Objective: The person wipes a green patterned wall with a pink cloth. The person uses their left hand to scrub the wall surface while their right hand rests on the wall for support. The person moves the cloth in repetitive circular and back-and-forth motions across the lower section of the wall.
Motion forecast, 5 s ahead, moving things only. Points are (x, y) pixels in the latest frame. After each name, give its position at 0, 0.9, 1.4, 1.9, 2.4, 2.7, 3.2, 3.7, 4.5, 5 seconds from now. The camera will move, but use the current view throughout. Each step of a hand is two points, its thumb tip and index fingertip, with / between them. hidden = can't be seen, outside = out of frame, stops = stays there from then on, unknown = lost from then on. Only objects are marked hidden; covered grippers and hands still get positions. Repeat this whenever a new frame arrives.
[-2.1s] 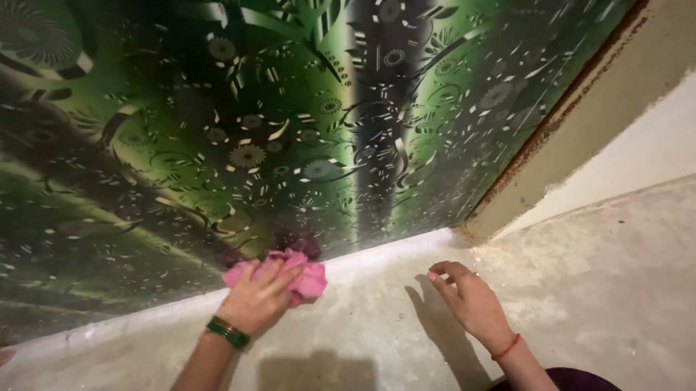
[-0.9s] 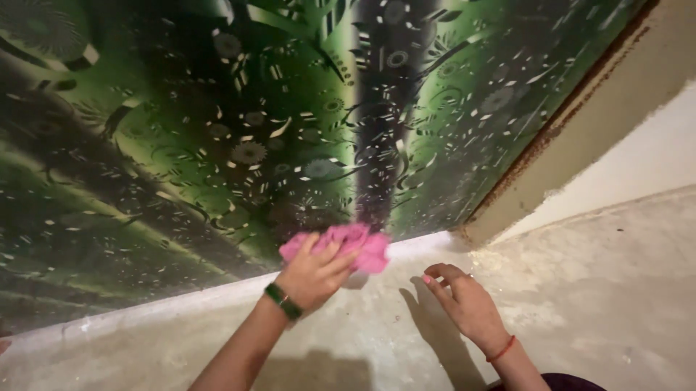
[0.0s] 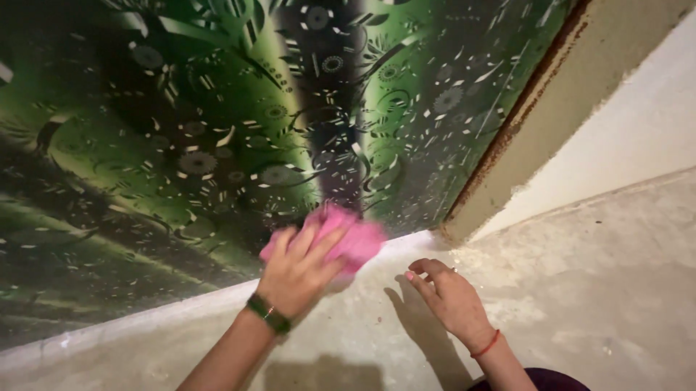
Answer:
pink cloth: (328, 239) (480, 158) (308, 189) (247, 276) (171, 294) (59, 253) (80, 315) (109, 316) (186, 198) (325, 254)
left hand: (330, 268)/(337, 259) (468, 195)/(478, 181) (306, 238)/(308, 235) (245, 302)/(251, 294) (189, 305)/(184, 297) (118, 271)/(75, 273) (95, 296)/(51, 327) (106, 305)/(72, 325) (229, 238)/(220, 213) (332, 278)/(336, 266)
right hand: (409, 277)/(412, 274) (416, 278)/(421, 273) (423, 271)/(427, 263) (413, 284)/(416, 278) (403, 291)/(407, 283) (404, 294)/(409, 286) (400, 293)/(405, 282) (401, 293)/(405, 280) (427, 268)/(433, 247) (434, 265)/(443, 243)

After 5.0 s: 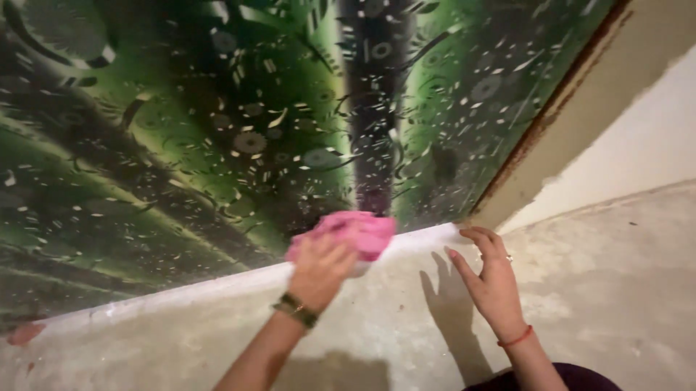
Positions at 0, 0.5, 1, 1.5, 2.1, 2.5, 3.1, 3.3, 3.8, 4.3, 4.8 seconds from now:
pink cloth: (346, 237) (421, 107) outside (450, 155) (441, 180) outside outside (408, 121) outside outside (333, 166)
left hand: (351, 260)/(356, 249) (411, 164)/(412, 155) outside (441, 184)/(462, 167) (427, 205)/(437, 187) outside outside (406, 148)/(446, 120) (282, 38)/(314, 5) (265, 38)/(265, 7) (361, 183)/(355, 177)
right hand: (452, 254)/(462, 233) (475, 241)/(499, 215) (475, 244)/(496, 218) (483, 247)/(504, 222) (474, 246)/(493, 221) (473, 246)/(488, 222) (466, 248)/(477, 228) (462, 249)/(473, 227) (462, 245)/(468, 230) (461, 245)/(468, 227) (460, 241)/(465, 221)

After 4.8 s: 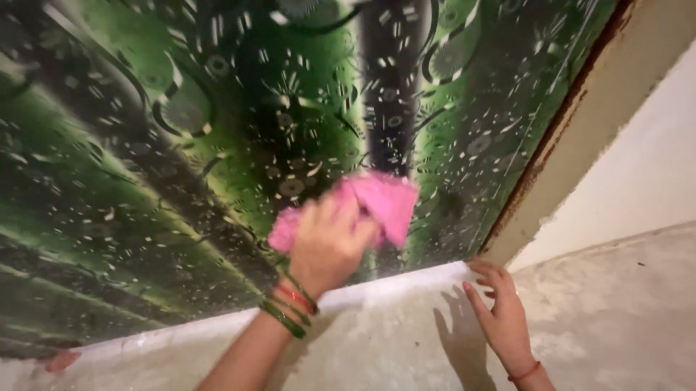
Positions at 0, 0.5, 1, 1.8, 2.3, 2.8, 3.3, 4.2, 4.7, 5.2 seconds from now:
pink cloth: (350, 213) (385, 246) (432, 190) (392, 275) (485, 215) (392, 156) (357, 254) (436, 164) (478, 170) (400, 257)
left hand: (374, 228)/(369, 222) (405, 257)/(417, 243) (444, 230)/(455, 207) (405, 295)/(418, 283) (497, 242)/(520, 226) (369, 200)/(398, 166) (361, 269)/(382, 248) (415, 192)/(443, 171) (467, 208)/(489, 181) (412, 276)/(432, 258)
right hand: (467, 286)/(471, 267) (465, 291)/(493, 254) (466, 289)/(488, 257) (494, 293)/(513, 265) (495, 292)/(517, 265) (485, 288)/(506, 264) (484, 297)/(506, 271) (482, 291)/(498, 265) stops

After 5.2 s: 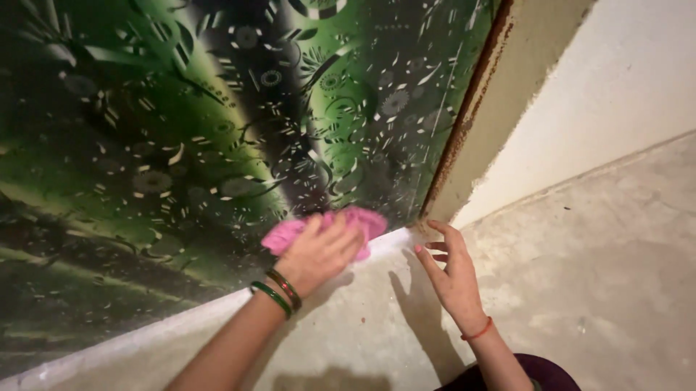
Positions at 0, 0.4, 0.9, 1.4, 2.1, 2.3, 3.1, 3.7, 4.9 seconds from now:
pink cloth: (326, 232) (343, 194) (313, 116) (293, 217) (329, 179) (357, 187) (399, 175) (445, 188) (356, 217)
left hand: (342, 251)/(360, 227) (354, 214)/(366, 188) (301, 162)/(313, 134) (304, 230)/(320, 215) (324, 210)/(336, 190) (354, 209)/(371, 182) (273, 286)/(282, 238) (279, 290)/(288, 242) (277, 300)/(281, 248)
right hand: (417, 250)/(432, 224) (413, 255)/(424, 228) (410, 255)/(419, 230) (409, 255)/(415, 234) (407, 254)/(413, 232) (401, 261)/(419, 223) (386, 202)/(399, 183) (421, 209)/(444, 186) (344, 242)/(373, 208)

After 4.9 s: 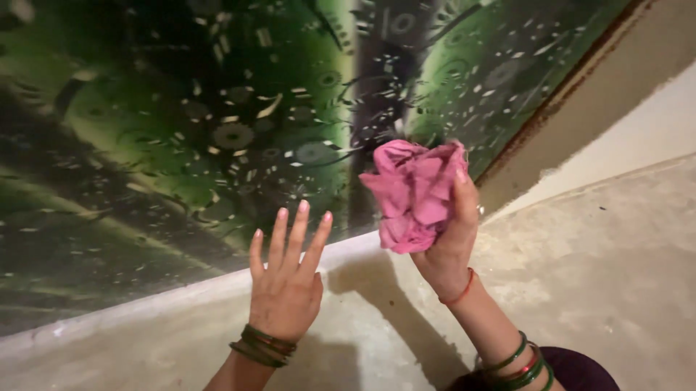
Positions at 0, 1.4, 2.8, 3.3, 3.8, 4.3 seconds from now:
pink cloth: (414, 193) (285, 229) (232, 185) (267, 235) (315, 239) (367, 198)
left hand: (310, 269)/(325, 216) (309, 267)/(317, 245) (273, 224)/(289, 204) (305, 260)/(316, 241) (332, 264)/(352, 246) (366, 233)/(388, 218)
right hand: (395, 218)/(439, 186) (389, 269)/(388, 225) (440, 239)/(445, 220) (439, 237)/(442, 224) (440, 239)/(442, 230) (441, 243)/(443, 232)

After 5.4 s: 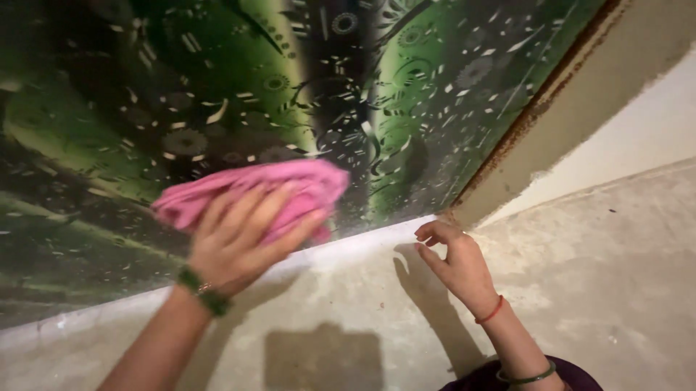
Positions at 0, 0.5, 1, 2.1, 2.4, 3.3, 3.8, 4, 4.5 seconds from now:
pink cloth: (256, 198) (248, 239) (324, 243) (428, 198) (323, 233) (259, 265) (369, 215) (365, 219) (327, 234)
left hand: (290, 232)/(308, 218) (265, 265)/(290, 247) (329, 260)/(356, 252) (427, 227)/(447, 212) (324, 264)/(337, 253) (262, 299)/(282, 283) (373, 247)/(393, 234) (370, 253)/(386, 238) (336, 266)/(355, 247)
right hand: (421, 248)/(420, 238) (425, 246)/(427, 239) (428, 244)/(432, 236) (426, 265)/(427, 253) (425, 267)/(426, 251) (424, 273)/(423, 257) (419, 270)/(422, 255) (426, 270)/(425, 252) (425, 273)/(426, 256)

